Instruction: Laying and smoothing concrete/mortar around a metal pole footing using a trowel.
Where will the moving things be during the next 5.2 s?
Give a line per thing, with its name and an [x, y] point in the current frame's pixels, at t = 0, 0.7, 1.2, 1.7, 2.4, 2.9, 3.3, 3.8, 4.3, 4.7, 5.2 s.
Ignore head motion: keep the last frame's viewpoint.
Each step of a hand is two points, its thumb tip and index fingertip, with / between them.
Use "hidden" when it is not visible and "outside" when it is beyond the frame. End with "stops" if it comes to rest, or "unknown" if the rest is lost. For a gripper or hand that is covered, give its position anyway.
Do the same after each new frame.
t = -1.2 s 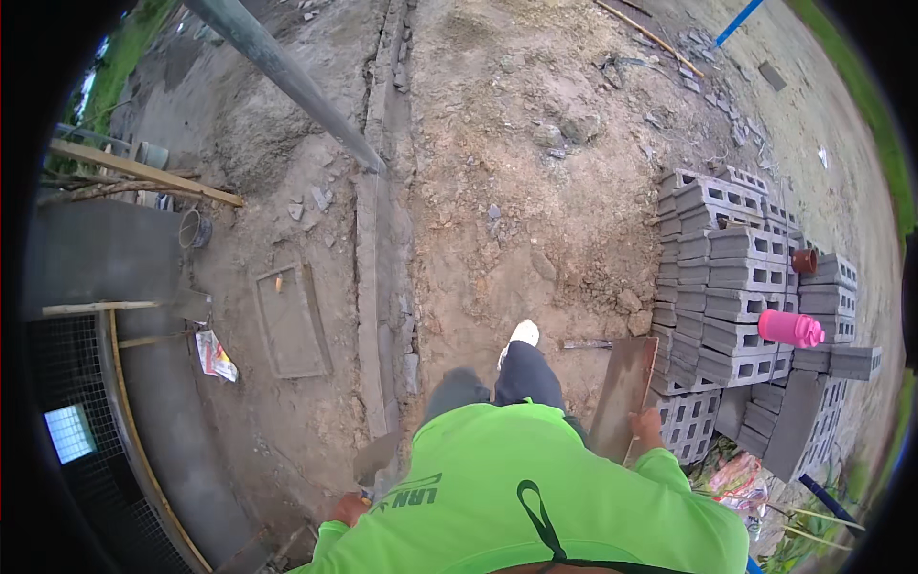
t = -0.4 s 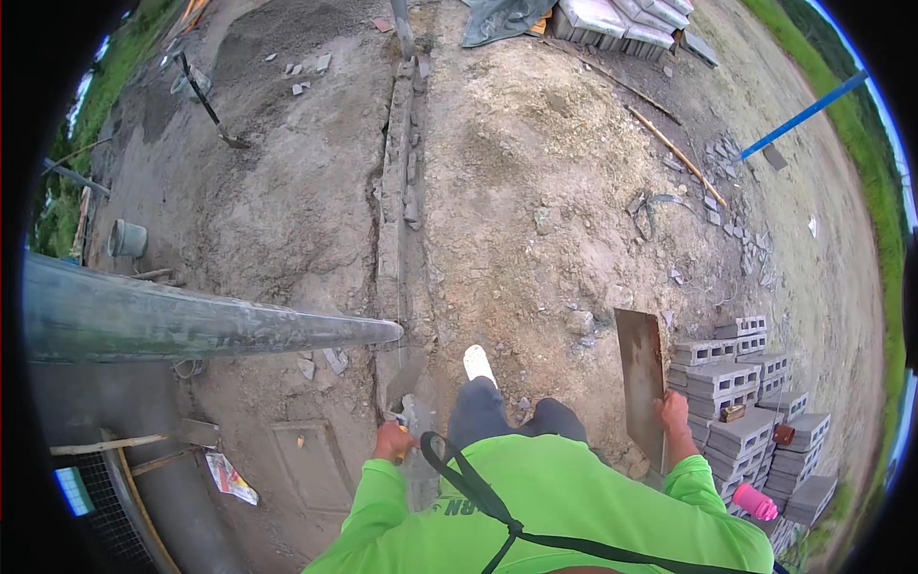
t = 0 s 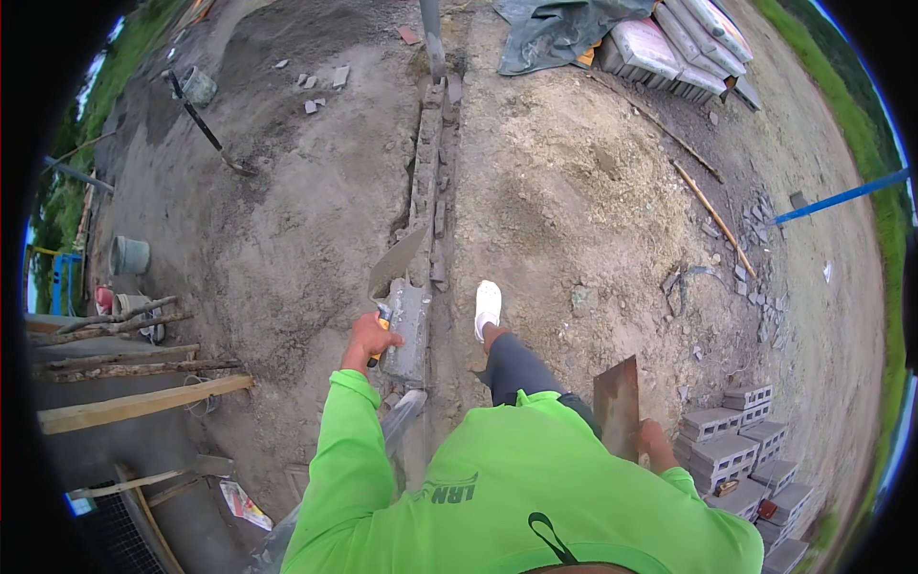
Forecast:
pointed trowel with yellow handle: [392, 273] [278, 282] [260, 97] [325, 93] [335, 76] [347, 82] [355, 71] [387, 43] [383, 54] [361, 81] [362, 82]
brown wooden board: [617, 409] [476, 104] [410, 63] [431, 78] [434, 84] [439, 87] [437, 81] [432, 89] stops
large broken concrete block piece: [407, 330] [284, 295] [265, 102] [325, 84] [340, 69] [348, 73] [359, 65] [393, 44] [419, 62] stops
left hand: [400, 344]/[382, 326] [265, 313]/[263, 314] [255, 110]/[249, 112] [311, 84]/[308, 87] [331, 67]/[326, 69] [337, 71]/[333, 72] [349, 65]/[347, 69] [389, 48]/[388, 50] [377, 60]/[374, 61] [353, 78]/[351, 80] [354, 77]/[352, 80]
right hand: [633, 434]/[640, 434] [485, 105]/[493, 107] [414, 60]/[419, 64] [432, 79]/[436, 81] [434, 84]/[437, 86] [434, 92]/[442, 94] [433, 86]/[445, 86] [379, 51]/[407, 52] [416, 60]/[432, 71] [414, 68]/[428, 74] [412, 70]/[424, 71]

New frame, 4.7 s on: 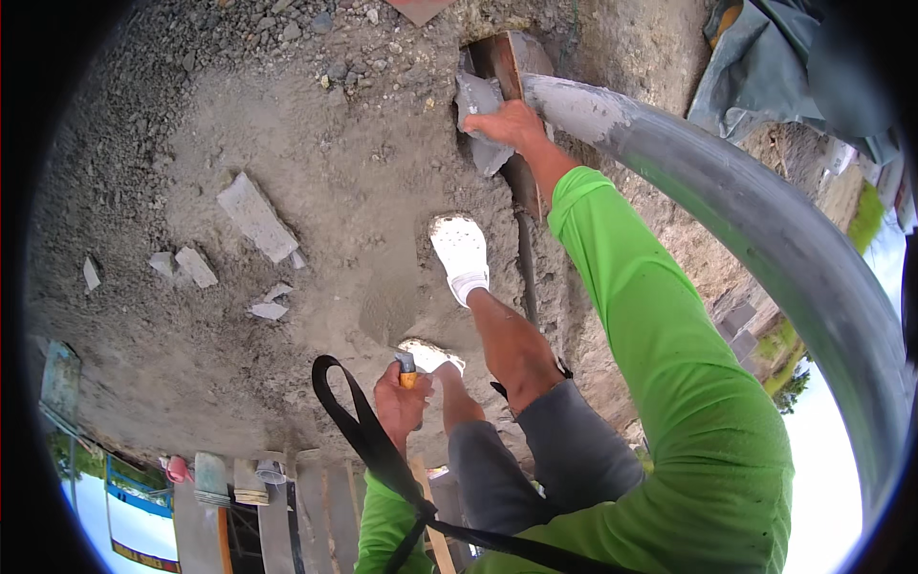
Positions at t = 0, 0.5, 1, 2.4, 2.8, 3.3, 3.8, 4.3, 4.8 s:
pointed trowel with yellow handle: [392, 304] [401, 308] [311, 406] [311, 382] [294, 383] [398, 366] [393, 344] [428, 343] [445, 381]
flat oblong concrete fragment: [257, 217] [257, 217] [257, 217] [484, 311] [560, 265] [591, 228] [595, 145] [589, 133] [589, 133]
left hand: [427, 377]/[419, 374] [436, 384]/[429, 381] [364, 472]/[363, 475] [319, 434]/[320, 441] [306, 446]/[300, 448] [390, 438]/[382, 448] [396, 428]/[385, 433] [417, 424]/[405, 431] [406, 464]/[393, 460]
right hand: [472, 128]/[503, 119] [467, 135]/[490, 112] [503, 260]/[520, 236] [480, 346]/[501, 331] [557, 297]/[559, 297] [614, 259]/[610, 260] [638, 159]/[626, 174] [588, 263]/[581, 274] [482, 433]/[481, 428]

